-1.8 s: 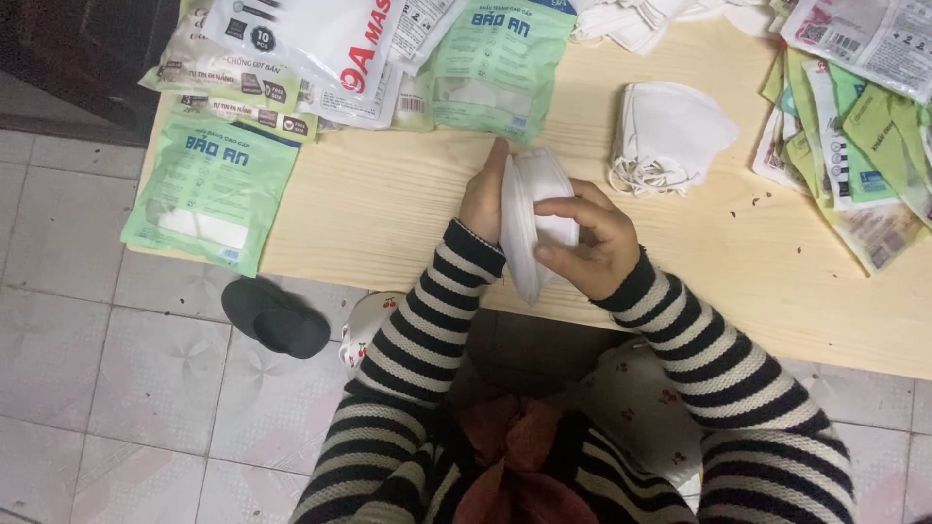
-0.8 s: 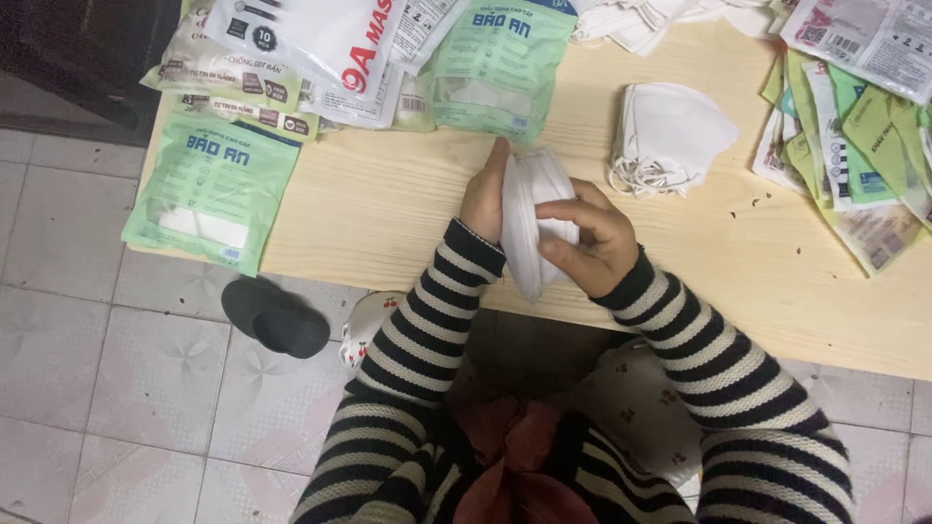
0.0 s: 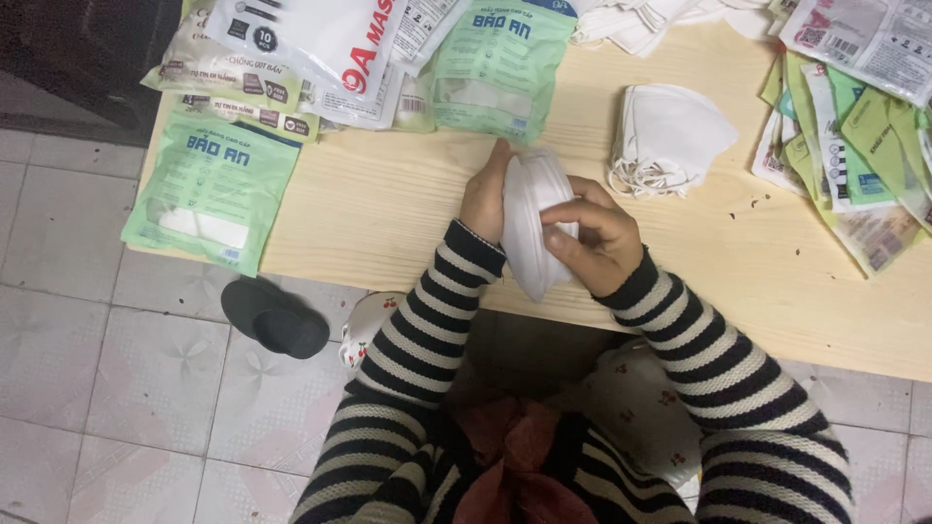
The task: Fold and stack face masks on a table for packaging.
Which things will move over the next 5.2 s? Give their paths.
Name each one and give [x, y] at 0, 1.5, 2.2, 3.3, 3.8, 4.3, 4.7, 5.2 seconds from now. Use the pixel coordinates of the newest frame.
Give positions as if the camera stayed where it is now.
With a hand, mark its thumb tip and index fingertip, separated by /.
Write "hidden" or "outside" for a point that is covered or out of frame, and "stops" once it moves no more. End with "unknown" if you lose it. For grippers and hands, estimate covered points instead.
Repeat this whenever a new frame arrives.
stack of white face masks: [534, 221] [535, 218] [507, 218] [549, 219] [551, 169] stops
left hand: [514, 143]/[525, 146] [509, 142]/[531, 146] [493, 143]/[538, 147] [576, 207]/[551, 177] [543, 195]/[523, 155] [545, 201]/[538, 153] [537, 197]/[526, 157] [538, 191]/[528, 153]
right hand: [549, 232]/[542, 216] [554, 227]/[558, 175] [629, 157]/[653, 130] [522, 241]/[536, 162] [563, 194]/[584, 164] [577, 127]/[555, 126] [582, 125]/[563, 130] [586, 119]/[555, 129]

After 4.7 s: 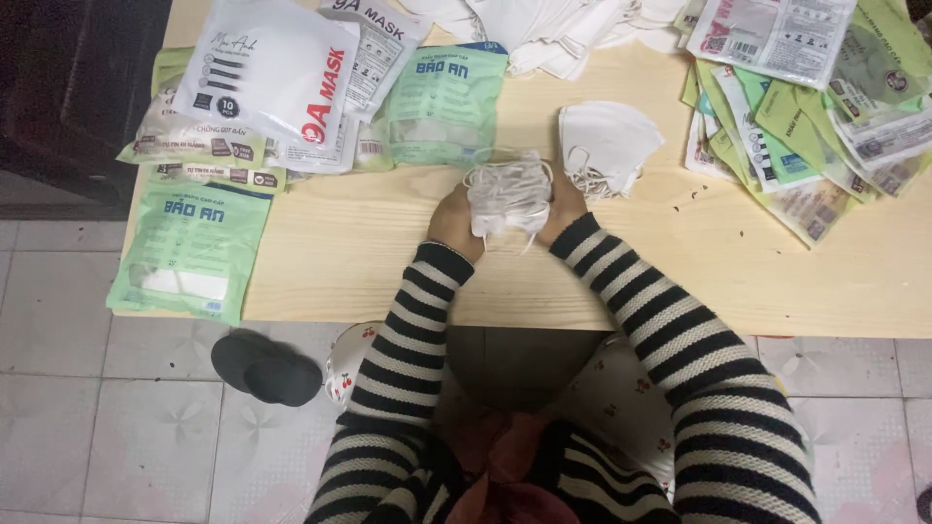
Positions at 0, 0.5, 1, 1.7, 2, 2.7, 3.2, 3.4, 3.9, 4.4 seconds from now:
stack of white face masks: [508, 196] [512, 194] [507, 187] [407, 147] [401, 146] [393, 137] [406, 192] [483, 228] [528, 222] [555, 185]
white 9A MASK bag: [769, 36] [769, 36] [769, 36] [769, 36] [779, 20] [613, 170] [430, 230] stops
left hand: [498, 218]/[483, 184] [498, 213]/[483, 180] [505, 225]/[488, 191] [423, 176]/[414, 153] [415, 176]/[417, 164] [408, 165]/[409, 147] [409, 201]/[411, 211] [483, 252]/[481, 256] [509, 247]/[482, 194] [489, 271]/[476, 237]
right hand: [525, 149]/[512, 155] [527, 143]/[504, 155] [516, 222]/[528, 178] [783, 125]/[768, 133] [766, 114]/[767, 105] [522, 205]/[513, 191] [463, 142]/[443, 145] [484, 284]/[451, 218] [515, 243]/[507, 197] [546, 201]/[549, 178]

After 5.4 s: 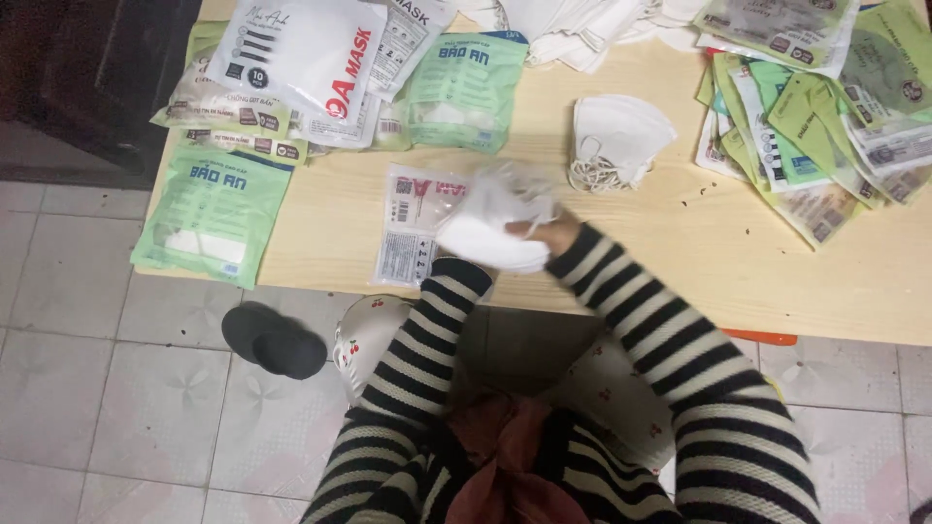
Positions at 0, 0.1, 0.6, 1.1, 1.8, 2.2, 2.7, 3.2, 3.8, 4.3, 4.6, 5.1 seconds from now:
stack of white face masks: [495, 218] [494, 214] [492, 215] [470, 221] [456, 242] [400, 258] [154, 236] [215, 163] [183, 193] [167, 205] stops
white 9A MASK bag: [430, 226] [431, 228] [426, 224] [463, 229] [463, 252] [416, 277] [180, 225] [231, 163] [203, 195] [191, 202] stops
left hand: [490, 234]/[477, 216] [489, 229]/[477, 213] [442, 201]/[444, 193] [516, 251]/[512, 227] [409, 245]/[345, 201] [412, 271]/[395, 251] [149, 242]/[161, 245] [229, 166]/[196, 194] [176, 221]/[102, 254] [361, 163]/[314, 135] [496, 154]/[497, 143] [516, 183]/[515, 173]
right hand: [494, 231]/[497, 189] [500, 225]/[503, 196] [492, 225]/[497, 205] [465, 242]/[467, 220] [454, 226]/[455, 216] [450, 217]/[450, 214] [492, 205]/[493, 208] [493, 209]/[497, 211] [619, 146]/[616, 148] [631, 140]/[672, 107] [609, 158]/[659, 106] [613, 169]/[640, 126]

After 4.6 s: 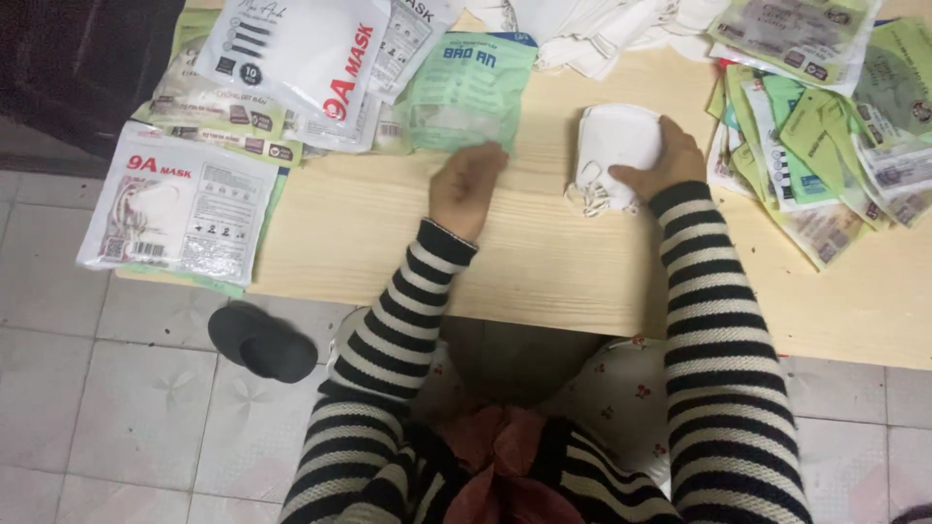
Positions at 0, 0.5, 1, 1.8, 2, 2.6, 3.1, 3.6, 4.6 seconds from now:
small stack of white face masks: [617, 148] [617, 148] [605, 157] [590, 161] [543, 195] [518, 200] [518, 198] [495, 185] [524, 208]
white face mask: hidden hidden hidden hidden [613, 149] [613, 149] [607, 162] [599, 170] [534, 214]
left hand: [501, 163]/[502, 151] [518, 191]/[517, 180] [516, 190]/[519, 179] [523, 181]/[510, 170] [533, 183]/[537, 169] [502, 180]/[512, 172] [502, 178]/[514, 181] [486, 168]/[499, 170] [509, 179]/[526, 191]
right hand: [611, 169]/[664, 117] [615, 179]/[644, 137] [616, 179]/[640, 149] [602, 176]/[611, 170] [553, 207]/[565, 193] [601, 171]/[635, 132] [613, 176]/[634, 147] [618, 153]/[628, 140] [554, 194]/[563, 182]

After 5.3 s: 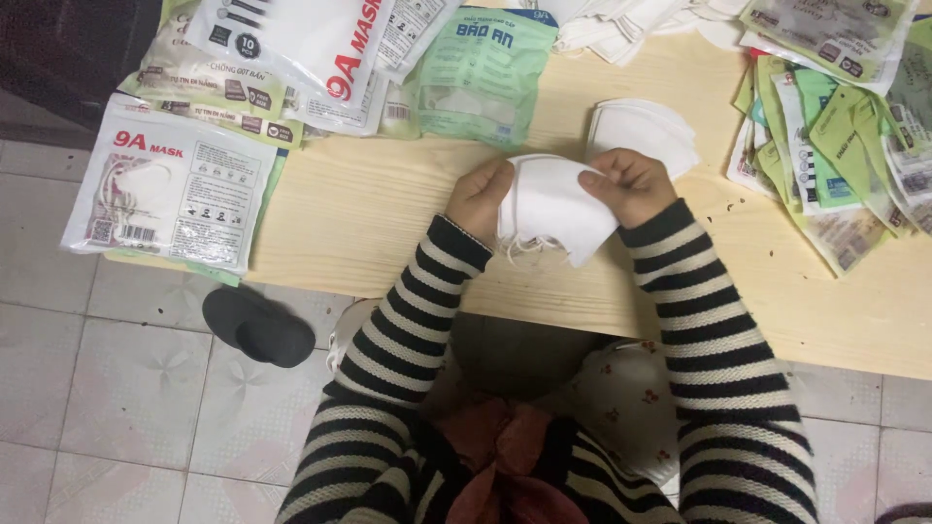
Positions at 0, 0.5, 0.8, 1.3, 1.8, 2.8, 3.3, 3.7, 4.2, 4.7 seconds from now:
small stack of white face masks: [550, 207] [547, 206] [547, 204] [541, 204] [530, 193] [522, 192] [544, 213] [546, 214] [543, 207] [529, 195]
white face mask: [558, 204] [549, 203] [549, 201] [544, 201] [532, 191] [523, 189] hidden hidden hidden hidden
white face mask: [642, 132] [642, 132] [642, 132] [642, 132] [623, 150] [597, 177] [545, 212] [546, 212] [542, 204] [528, 191]
left hand: [514, 153]/[527, 169] [520, 168]/[534, 175] [517, 165]/[531, 166] [514, 163]/[527, 164] [509, 159]/[524, 160] [506, 161]/[519, 159] [518, 164]/[535, 171] [527, 175]/[540, 179] [521, 169]/[534, 176] [511, 166]/[520, 167]
right hand: [580, 175]/[587, 172] [585, 152]/[588, 152] [635, 157]/[672, 119] [654, 143]/[658, 134] [636, 158]/[666, 131] [608, 173]/[620, 156] [554, 194]/[563, 193] [546, 190]/[560, 183] [630, 157]/[668, 121] [664, 124]/[679, 124]

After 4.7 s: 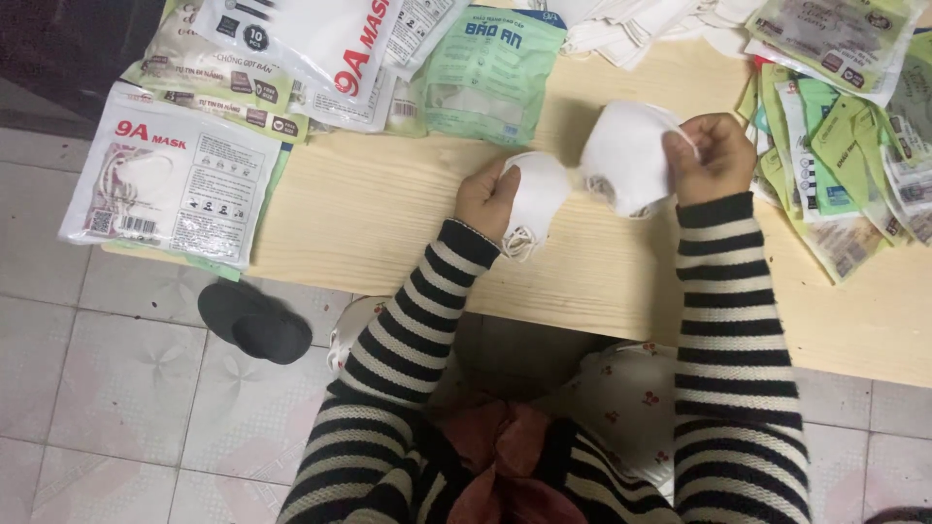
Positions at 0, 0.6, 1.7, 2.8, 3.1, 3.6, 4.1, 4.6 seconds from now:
small stack of white face masks: [534, 196] [552, 210] [554, 205] [552, 207] [550, 202] [548, 205] [542, 197] [551, 205]
white face mask: [631, 153] [556, 207] [557, 202] hidden hidden hidden hidden hidden
white face mask: hidden [647, 141] [634, 150] [556, 205] [553, 199] [553, 202] [546, 194] hidden
white face mask: hidden hidden hidden [640, 141] [640, 141] [631, 147] [646, 144] [559, 196]
left hand: [517, 168]/[526, 169] [526, 162]/[533, 180] [526, 167]/[537, 173] [528, 171]/[531, 148] [517, 179]/[514, 137] [524, 191]/[543, 172] [525, 179]/[533, 173] [531, 167]/[540, 181]
right hand: [670, 130]/[685, 130] [571, 183]/[584, 180] [669, 140]/[677, 136] [581, 182]/[592, 178] [638, 158]/[676, 126] [662, 150]/[676, 143] [699, 127]/[695, 125] [590, 171]/[589, 176]

